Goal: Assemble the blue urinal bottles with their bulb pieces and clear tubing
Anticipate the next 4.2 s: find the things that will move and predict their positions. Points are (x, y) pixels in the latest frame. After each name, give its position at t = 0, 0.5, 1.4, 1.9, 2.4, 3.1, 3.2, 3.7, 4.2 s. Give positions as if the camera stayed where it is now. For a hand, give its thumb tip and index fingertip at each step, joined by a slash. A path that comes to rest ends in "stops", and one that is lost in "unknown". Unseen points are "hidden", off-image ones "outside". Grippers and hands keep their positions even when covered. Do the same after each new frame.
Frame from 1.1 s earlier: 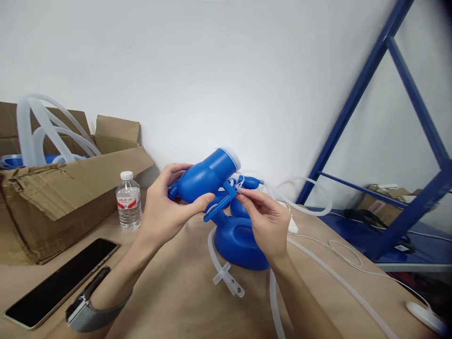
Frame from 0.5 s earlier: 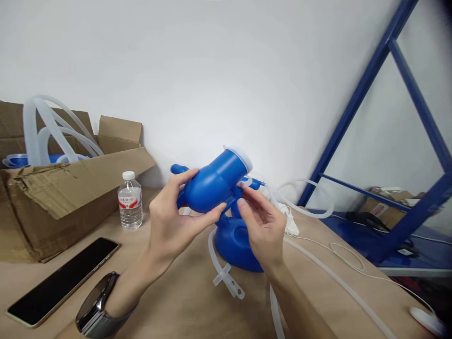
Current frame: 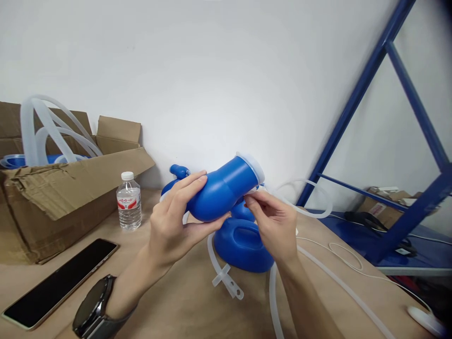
blue urinal bulb piece with handle and translucent lid: (220, 190) (229, 203) (213, 185) (209, 199) (187, 190) (195, 191) (200, 195) (192, 181) (188, 180)
long clear tubing: (273, 299) (273, 299) (273, 299) (273, 299) (273, 299) (273, 299) (289, 311) (333, 289) (281, 297)
left hand: (223, 212)/(210, 178) (233, 228)/(219, 186) (220, 208)/(201, 170) (218, 213)/(209, 172) (194, 193)/(182, 165) (202, 190)/(184, 166) (207, 194)/(190, 173) (193, 178)/(177, 162) (183, 175)/(168, 157)
right hand: (245, 196)/(241, 195) (258, 221)/(258, 213) (238, 193)/(232, 190) (233, 204)/(226, 188) (220, 279)/(201, 268) (274, 254)/(278, 248) (268, 249)/(270, 247) (266, 202)/(259, 183) (240, 201)/(225, 182)

